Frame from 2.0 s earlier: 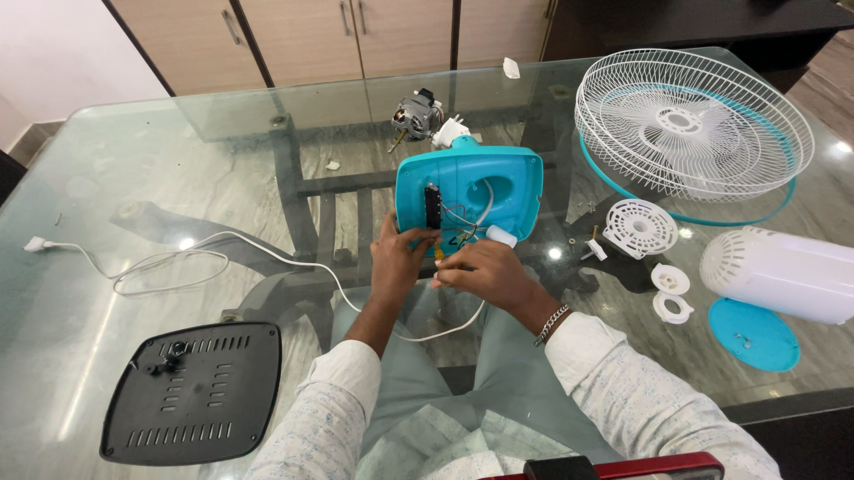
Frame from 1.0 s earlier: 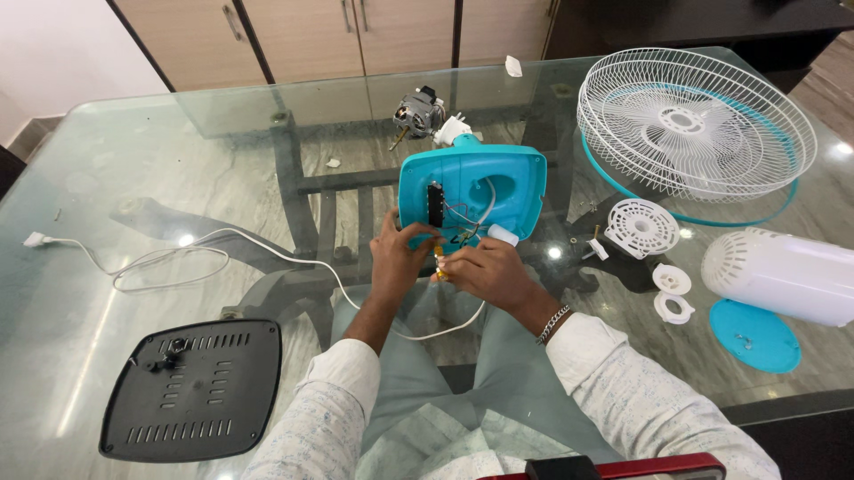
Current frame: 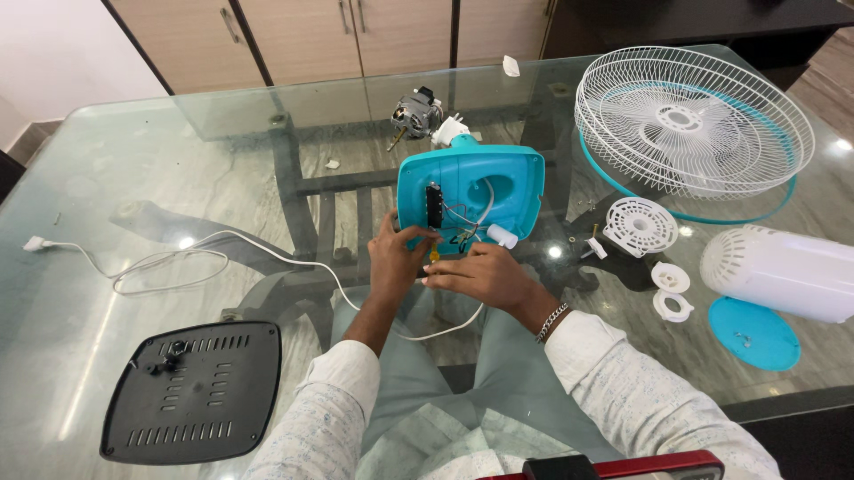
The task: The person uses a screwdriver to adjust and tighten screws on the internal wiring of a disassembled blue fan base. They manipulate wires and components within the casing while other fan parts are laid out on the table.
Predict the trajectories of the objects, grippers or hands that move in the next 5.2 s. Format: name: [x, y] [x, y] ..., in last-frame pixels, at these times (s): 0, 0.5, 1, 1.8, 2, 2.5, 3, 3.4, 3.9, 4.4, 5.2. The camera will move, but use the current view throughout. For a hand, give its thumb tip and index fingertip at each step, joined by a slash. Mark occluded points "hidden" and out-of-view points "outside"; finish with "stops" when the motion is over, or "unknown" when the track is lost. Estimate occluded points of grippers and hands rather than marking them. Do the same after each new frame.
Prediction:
yellow-handled screwdriver: [435, 256] [436, 259] [435, 254] [436, 250] [436, 249] [440, 248] [436, 250] [436, 247] [466, 237] [457, 220] [457, 222]
left hand: [438, 242]/[431, 233] [438, 241]/[433, 233] [438, 241]/[432, 234] [439, 242]/[428, 229] [439, 241]/[429, 231] [436, 241]/[431, 234] [437, 242]/[429, 234] [436, 242]/[429, 231] [442, 242]/[420, 218] [442, 239]/[413, 200] [445, 242]/[438, 213]
right hand: [441, 284]/[427, 280] [444, 285]/[421, 291] [444, 286]/[423, 282] [437, 276]/[431, 272] [439, 271]/[434, 269] [445, 276]/[421, 271] [445, 276]/[420, 273] [444, 273]/[423, 265] [457, 243]/[453, 225] [454, 226]/[446, 210] [457, 245]/[466, 225]

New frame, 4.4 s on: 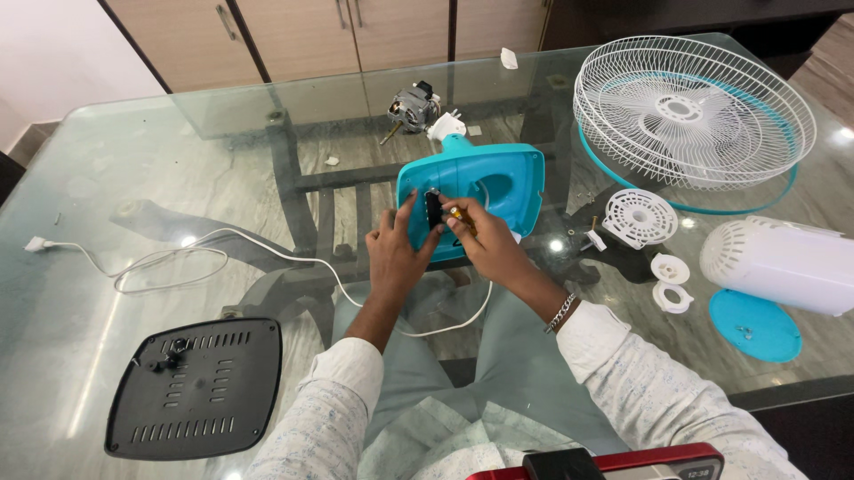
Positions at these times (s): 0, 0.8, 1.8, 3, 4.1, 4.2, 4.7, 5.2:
yellow-handled screwdriver: [456, 213] [456, 215] [443, 210] [440, 205] [436, 215] [436, 215] [444, 224] [446, 214]
left hand: [442, 233]/[412, 194] [445, 236]/[438, 207] stops
right hand: [453, 220]/[446, 203] [457, 239]/[465, 218] [453, 235]/[442, 220] [452, 235]/[436, 223] [441, 247]/[437, 245] [436, 247]/[434, 242] [441, 249]/[423, 233] [458, 241]/[433, 236]

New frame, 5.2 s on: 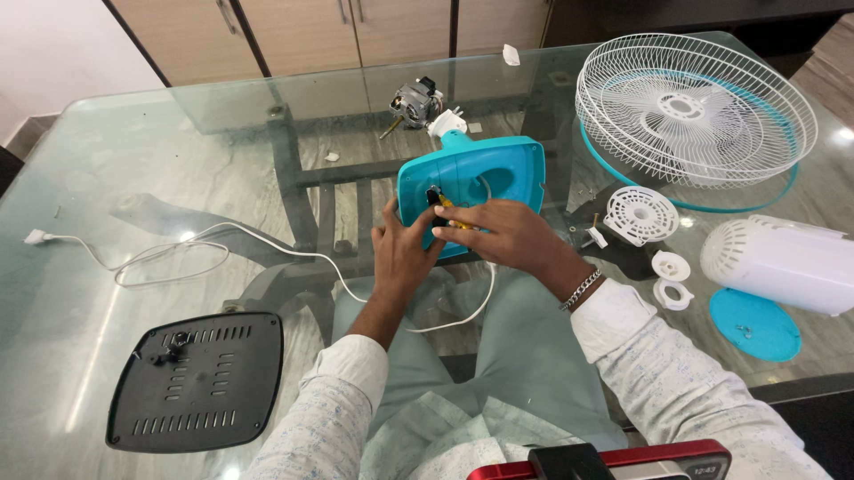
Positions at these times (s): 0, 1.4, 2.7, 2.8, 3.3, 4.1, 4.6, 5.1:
blue fan base: [471, 192] [472, 195] [473, 193] [472, 193] [468, 194] [448, 198] [428, 206] [428, 206]
yellow-handled screwdriver: [450, 209] [444, 204] [444, 205] [443, 205] [447, 210] [545, 156] [473, 244] [483, 217]
white cylindrical capacitor: hidden hidden hidden hidden hidden [485, 237] [459, 246] [461, 235]
left hand: [445, 239]/[436, 208] [446, 237]/[435, 210] [446, 241]/[436, 209] [446, 239]/[436, 209] [446, 238]/[437, 206] [425, 233]/[414, 204] [383, 233]/[362, 204] [453, 297]/[430, 284]
right hand: [462, 237]/[437, 231] [452, 232]/[431, 221] [454, 234]/[436, 234] [455, 235]/[443, 231] [455, 236]/[459, 221] [538, 159]/[530, 158] [460, 277]/[462, 234] [466, 224]/[467, 215]

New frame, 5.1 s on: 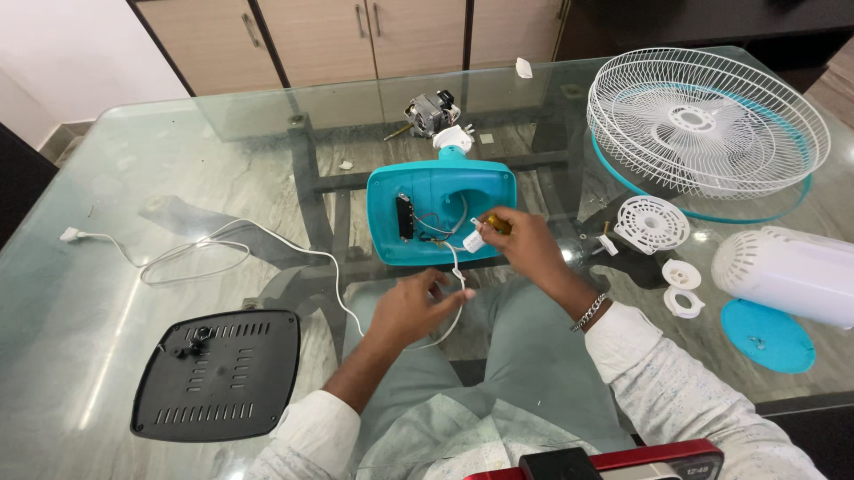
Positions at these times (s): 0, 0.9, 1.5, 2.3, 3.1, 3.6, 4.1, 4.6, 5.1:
yellow-handled screwdriver: [496, 223] [485, 218] [472, 200] stops
white cylindrical capacitor: [475, 240] [467, 231] [463, 214] stops
white power cord: [299, 248] [310, 229] [303, 212] [286, 217] stops
left hand: [466, 300]/[443, 287] [459, 269]/[455, 273] [431, 233]/[430, 218] [306, 293]/[298, 283] [276, 398]/[273, 364] [159, 356]/[159, 334] [159, 347]/[171, 335] [191, 360]/[189, 348] [184, 353]/[180, 338]
right hand: [479, 229]/[481, 220] [470, 221]/[476, 209] [450, 209]/[463, 196] stops

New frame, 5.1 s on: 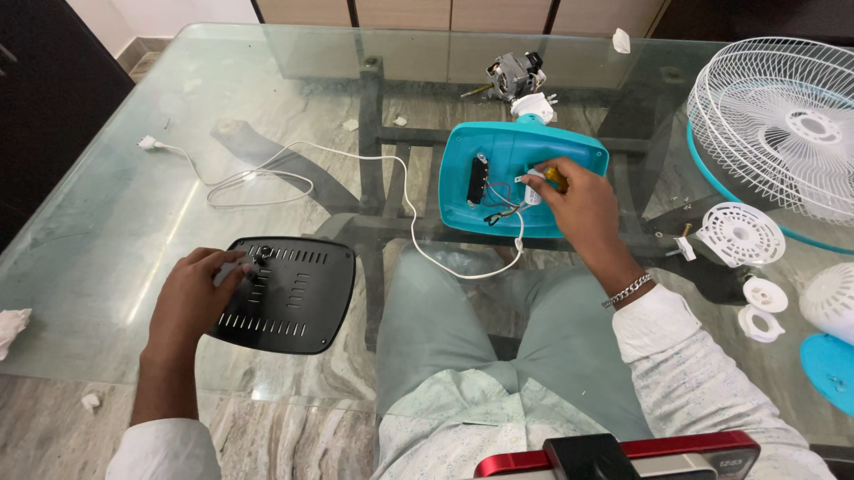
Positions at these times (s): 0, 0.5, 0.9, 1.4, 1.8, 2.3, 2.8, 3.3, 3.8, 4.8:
yellow-handled screwdriver: [552, 175] [556, 201] [552, 213] stops
white cylindrical capacitor: [534, 188] [539, 219] [535, 226] stops
left hand: [246, 269]/[243, 255] [259, 274]/[249, 258] [262, 273]/[258, 262] [257, 284]/[254, 245] [238, 283]/[236, 256] [248, 295]/[237, 272] [242, 269]/[243, 259] [218, 263]/[221, 243] [223, 258]/[229, 255] [242, 257]/[246, 252]
right hand: [525, 180]/[540, 173] [532, 219]/[550, 197] [541, 235]/[549, 209] stops

